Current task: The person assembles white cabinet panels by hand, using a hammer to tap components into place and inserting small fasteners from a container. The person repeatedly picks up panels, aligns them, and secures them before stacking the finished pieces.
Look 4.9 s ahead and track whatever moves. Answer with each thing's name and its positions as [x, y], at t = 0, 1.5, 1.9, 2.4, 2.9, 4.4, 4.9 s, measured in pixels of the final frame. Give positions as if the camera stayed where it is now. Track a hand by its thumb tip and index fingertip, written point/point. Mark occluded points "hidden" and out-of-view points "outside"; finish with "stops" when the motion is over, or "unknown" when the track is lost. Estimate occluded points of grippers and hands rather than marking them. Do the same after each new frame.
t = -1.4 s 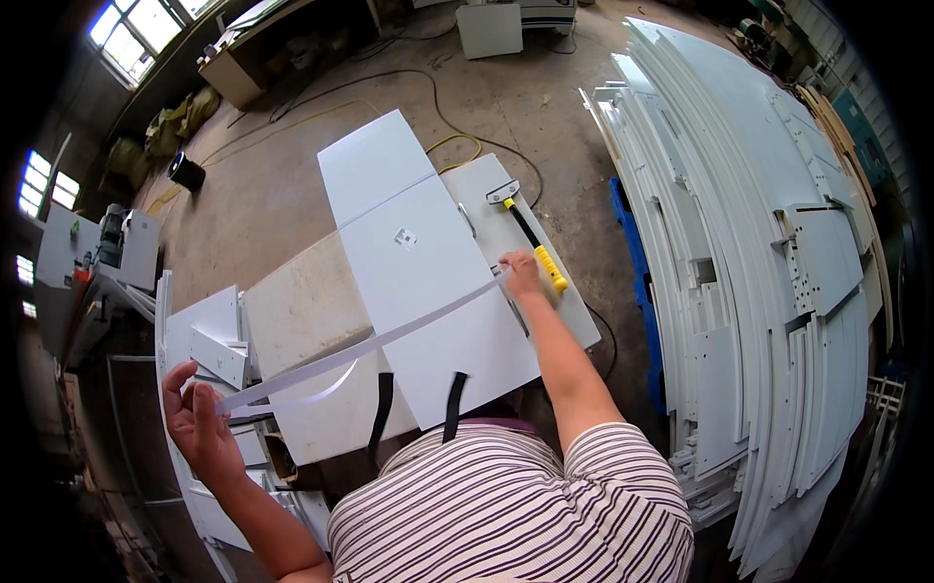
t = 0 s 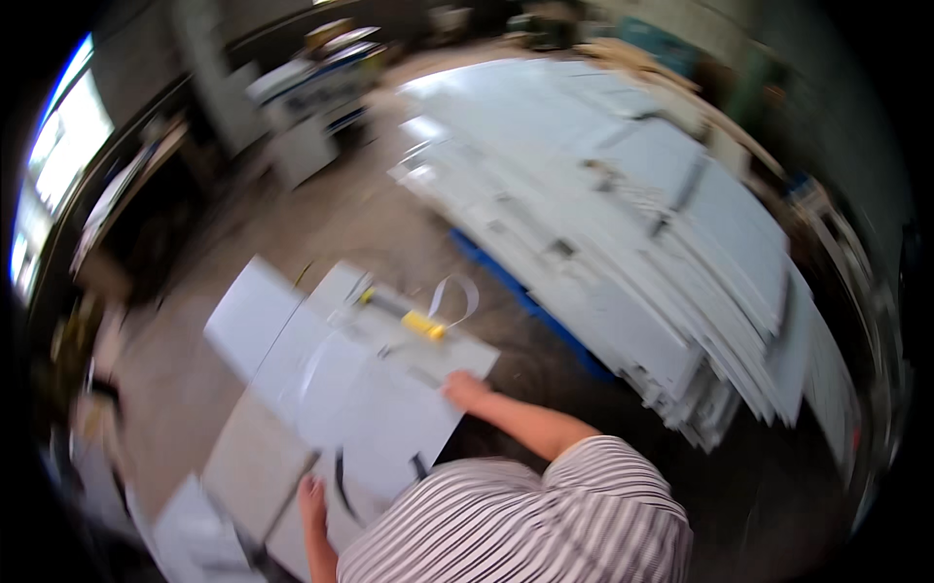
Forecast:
long white strapped panel bundle: [324, 376] [329, 379] [323, 379] [307, 399] [336, 492] [701, 295] [731, 266]
left hand: [319, 481]/[314, 476] [406, 478]/[417, 492] [403, 481]/[414, 492] [365, 517]/[373, 510] outside [484, 334]/[492, 327] [541, 246]/[544, 263]
right hand: [444, 388]/[452, 388] [457, 379]/[468, 382] [458, 379]/[468, 383] [445, 441]/[460, 447] [369, 460]/[379, 469] [721, 325]/[708, 319] [753, 316]/[743, 307]

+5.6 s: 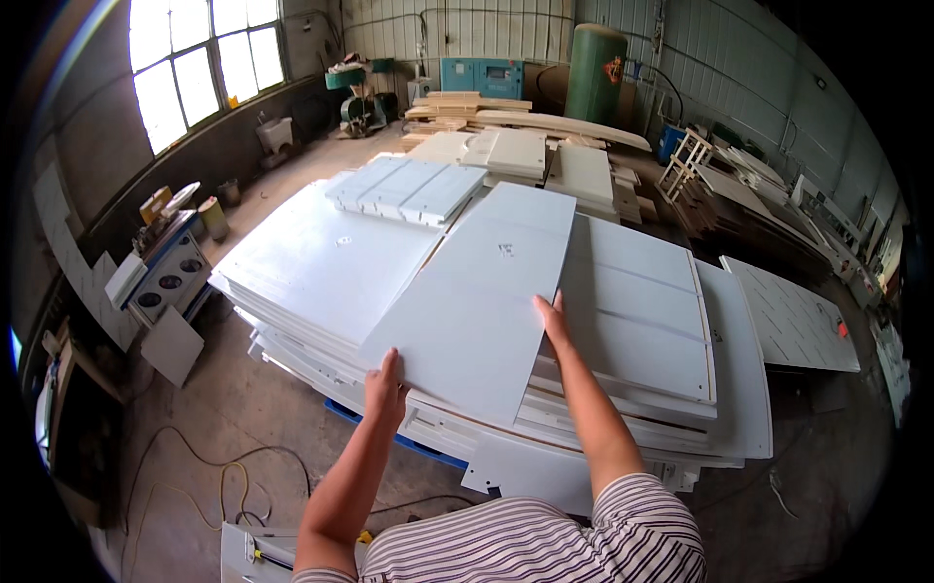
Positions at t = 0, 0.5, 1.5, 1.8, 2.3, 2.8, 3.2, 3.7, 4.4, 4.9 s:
long white strapped panel bundle: [482, 284] [477, 259] [485, 277] hidden hidden hidden hidden hidden hidden hidden
left hand: [387, 349]/[397, 354] [381, 338]/[396, 344] outside outside outside outside unknown
right hand: [527, 298]/[550, 281] [500, 282]/[531, 270] [506, 534]/[493, 524] [553, 549]/[548, 545] outside unknown

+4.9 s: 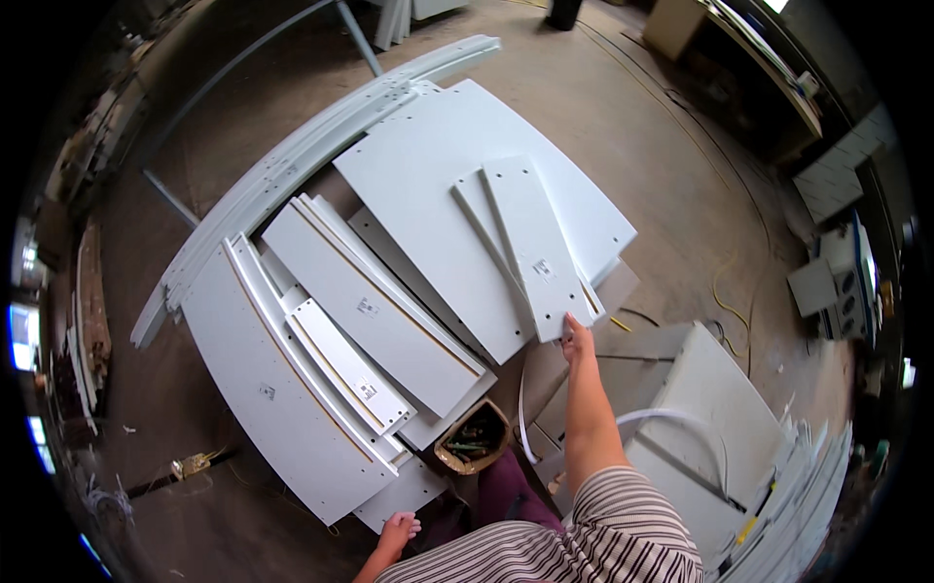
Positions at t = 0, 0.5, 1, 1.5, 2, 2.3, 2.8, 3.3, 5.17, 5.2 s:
bunch of narrow white drilled boards: [533, 248] [460, 336] [350, 336] [386, 359] stops
large square white drilled panel: [467, 197] [467, 197] [481, 210] [467, 255] [456, 325] [448, 363] [505, 441] [626, 533] [708, 488] [710, 485]
long white strapping band: [649, 414] [649, 414] [649, 414] [649, 414] [649, 414] [649, 414] [649, 414] hidden [648, 438] [646, 442]
left hand: [410, 515]/[413, 516] [459, 390]/[462, 387] [356, 389]/[350, 393] [402, 384]/[416, 384] [374, 470]/[388, 468] [341, 502]/[359, 502] [307, 520]/[329, 513] [433, 534]/[440, 524] [657, 426]/[655, 427] [657, 437]/[655, 437]
right hand: [566, 313]/[569, 312] [488, 441]/[488, 426] [526, 314]/[527, 320] [473, 402]/[471, 395] [588, 278]/[609, 259] [578, 295]/[582, 313] [646, 434]/[635, 439] [684, 557]/[673, 553] [631, 578]/[631, 570] [629, 576]/[629, 569]

